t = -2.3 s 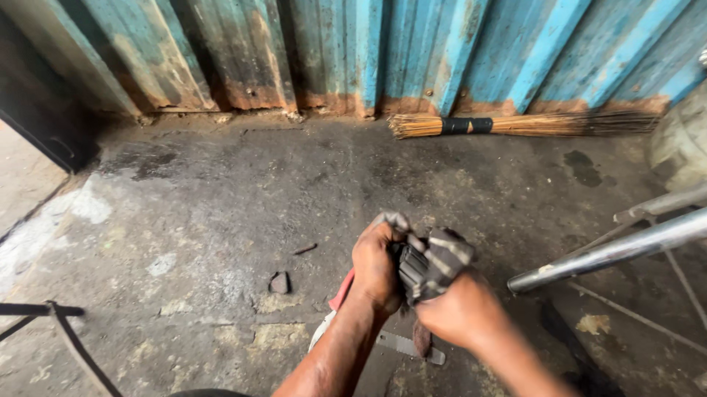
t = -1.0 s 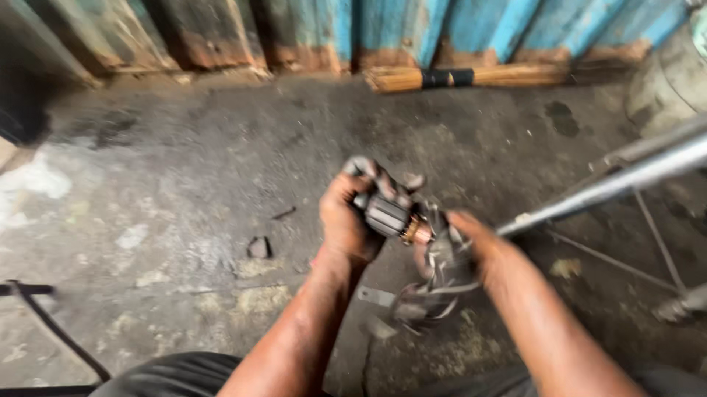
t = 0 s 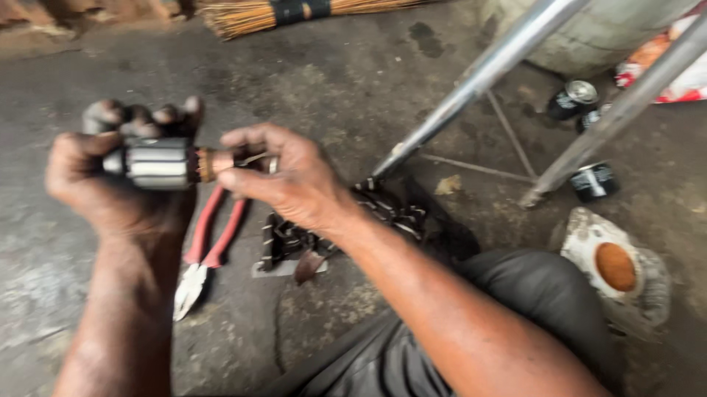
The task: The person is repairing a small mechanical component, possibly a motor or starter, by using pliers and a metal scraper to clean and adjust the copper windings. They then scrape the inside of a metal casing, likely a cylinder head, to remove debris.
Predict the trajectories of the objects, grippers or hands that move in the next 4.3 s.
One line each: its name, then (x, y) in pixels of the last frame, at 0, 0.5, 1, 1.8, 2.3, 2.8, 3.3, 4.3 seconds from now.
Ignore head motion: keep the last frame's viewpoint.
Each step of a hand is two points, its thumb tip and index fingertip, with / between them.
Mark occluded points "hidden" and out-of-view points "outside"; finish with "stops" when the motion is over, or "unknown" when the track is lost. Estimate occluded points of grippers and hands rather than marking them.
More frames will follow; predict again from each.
motor armature with copper commutator: (166, 164) (178, 162) (175, 164) (302, 206) (269, 187) (235, 157) hidden hidden
metal cylinder block with rusty bore: (614, 270) (614, 270) (614, 270) (614, 270) (605, 283) hidden (178, 144) (229, 146)
left hand: (100, 131)/(108, 110) (118, 132)/(126, 113) (121, 131)/(133, 112) (316, 223)/(305, 184) (270, 168)/(232, 124) (230, 134)/(235, 136) (233, 151)/(207, 148) (206, 141)/(196, 148)
right hand: (226, 175)/(227, 143) (232, 165)/(228, 162) (225, 188)/(228, 144) (468, 259)/(492, 220) (489, 283)/(513, 245) (428, 227)/(449, 166) (288, 201)/(299, 145) (362, 237)/(362, 203)

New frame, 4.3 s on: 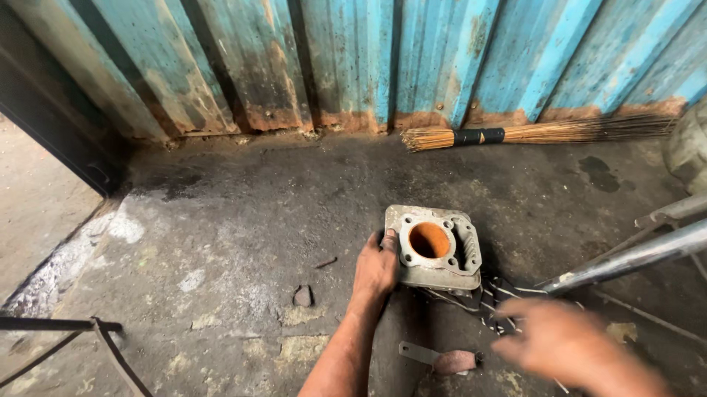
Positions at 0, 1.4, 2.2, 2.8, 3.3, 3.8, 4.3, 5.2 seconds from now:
metal cylinder block with rusty bore: (431, 246) (431, 251) (440, 279) (430, 275) (430, 277) stops
flat metal scraper blade: (425, 356) (413, 359) (469, 260) (449, 239) (449, 244) (441, 260) (446, 257) (452, 244)
left hand: (390, 229)/(375, 230) (397, 238)/(384, 237) (431, 267)/(397, 243) (389, 233)/(389, 257) (382, 236)/(389, 265) (379, 232)/(386, 260) (379, 230)/(387, 261) (382, 238)/(387, 269)
right hand: (506, 350)/(509, 315) (427, 366)/(418, 329) (466, 266)/(463, 245) (439, 250)/(446, 245) (434, 255)/(445, 260) (427, 263)/(433, 248) (434, 260)/(437, 246) (442, 256)/(459, 271)

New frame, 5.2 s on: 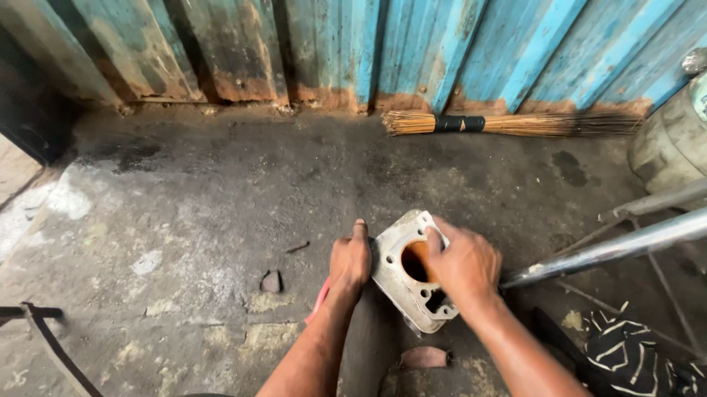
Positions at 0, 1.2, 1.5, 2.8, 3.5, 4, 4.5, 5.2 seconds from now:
metal cylinder block with rusty bore: (418, 269) (422, 263) (422, 259) (429, 264) (429, 272) (425, 274) (426, 264) (425, 284)
flat metal scraper blade: (433, 229) (393, 256) (384, 254) (411, 240) (412, 245) (412, 248) (407, 253) (429, 253)
left hand: (359, 221)/(362, 253) (368, 213)/(358, 241) (373, 246)/(383, 252) (412, 289)/(387, 224) (399, 286)/(394, 229) (415, 287)/(397, 233) (414, 289)/(403, 231) (415, 296)/(368, 259)
right hand: (420, 241)/(436, 256) (408, 248)/(409, 240) (398, 261)/(398, 246) (416, 254)/(413, 229) (422, 251)/(420, 245) (428, 252)/(425, 233) (421, 246)/(418, 237) (427, 255)/(428, 245)

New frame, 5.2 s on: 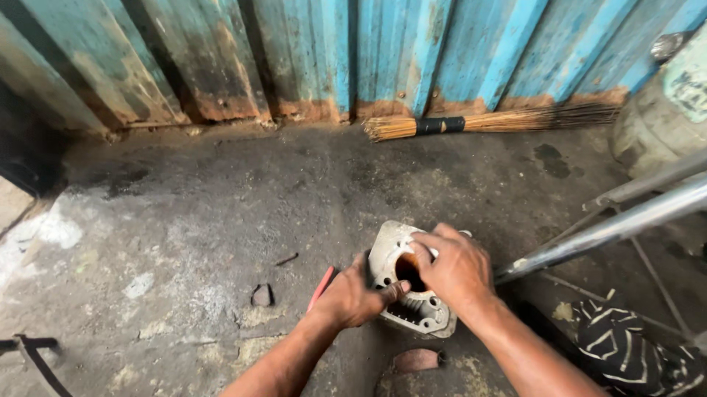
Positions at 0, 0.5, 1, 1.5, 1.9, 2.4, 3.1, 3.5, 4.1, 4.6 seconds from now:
metal cylinder block with rusty bore: (415, 278) (415, 269) (417, 265) (415, 267) (413, 267) (415, 285) (382, 276) (385, 270) (383, 261) (380, 256)
flat metal scraper blade: (418, 246) (412, 231) (405, 244) (397, 259) (408, 230) (427, 229) (427, 261) (433, 266) (435, 262) (441, 279)
left hand: (405, 290)/(358, 256) (408, 283)/(356, 247) (409, 283)/(356, 240) (401, 286)/(383, 246) (396, 282)/(386, 258) (395, 293)/(379, 244) (365, 258)/(356, 227) (361, 266)/(367, 214) (367, 316)/(393, 224) (356, 307)/(392, 227)
right hand: (415, 249)/(416, 238) (415, 249)/(405, 246) (407, 252)/(404, 239) (408, 246)/(407, 241) (408, 252)/(407, 255) (432, 226)/(429, 218) (426, 270)/(423, 254) (431, 272)/(426, 254) (434, 256)/(426, 244) (439, 274)/(434, 260)

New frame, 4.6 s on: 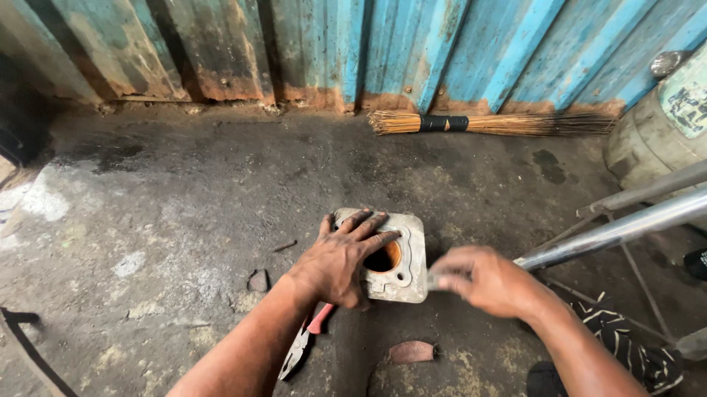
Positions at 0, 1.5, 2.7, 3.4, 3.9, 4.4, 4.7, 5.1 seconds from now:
metal cylinder block with rusty bore: (382, 256) (405, 246) (400, 246) (391, 239) stops
flat metal scraper blade: (440, 281) (459, 243) (454, 232) (432, 234) (441, 231) (441, 247) (432, 277) (418, 286)
left hand: (358, 304)/(395, 228) (428, 302)/(384, 212) (411, 300)/(383, 249) (403, 296)/(375, 241) (390, 281)/(375, 245) (391, 278)/(377, 235) (402, 295)/(377, 237) (390, 296)/(376, 244)
right hand: (439, 275)/(434, 263) (455, 250)/(458, 242) (451, 242)/(452, 230) (432, 238)/(433, 227) (434, 239)/(433, 229) (438, 263)/(441, 250) (439, 279)/(433, 264) (426, 291)/(428, 282)

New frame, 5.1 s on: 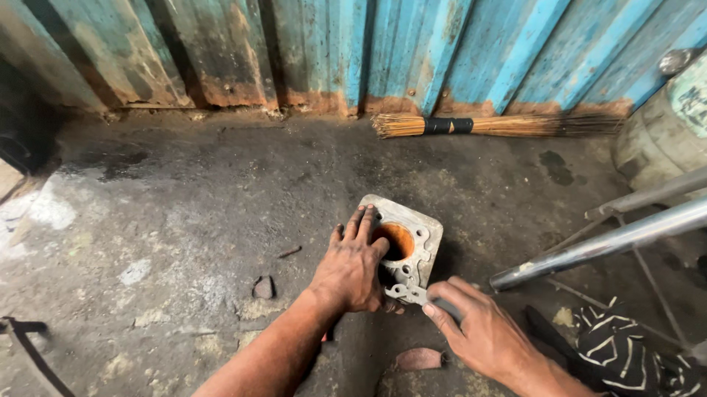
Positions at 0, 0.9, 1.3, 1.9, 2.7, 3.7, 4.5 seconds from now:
flat metal scraper blade: (420, 296) (440, 287) (440, 255) (437, 256) (425, 270) (432, 248) (407, 263)
right hand: (428, 301)/(430, 291) (429, 294)/(442, 299) (450, 259)/(448, 257) (446, 266)/(449, 261) (432, 269)/(431, 269) (425, 252)/(428, 239) (411, 264)/(415, 250)

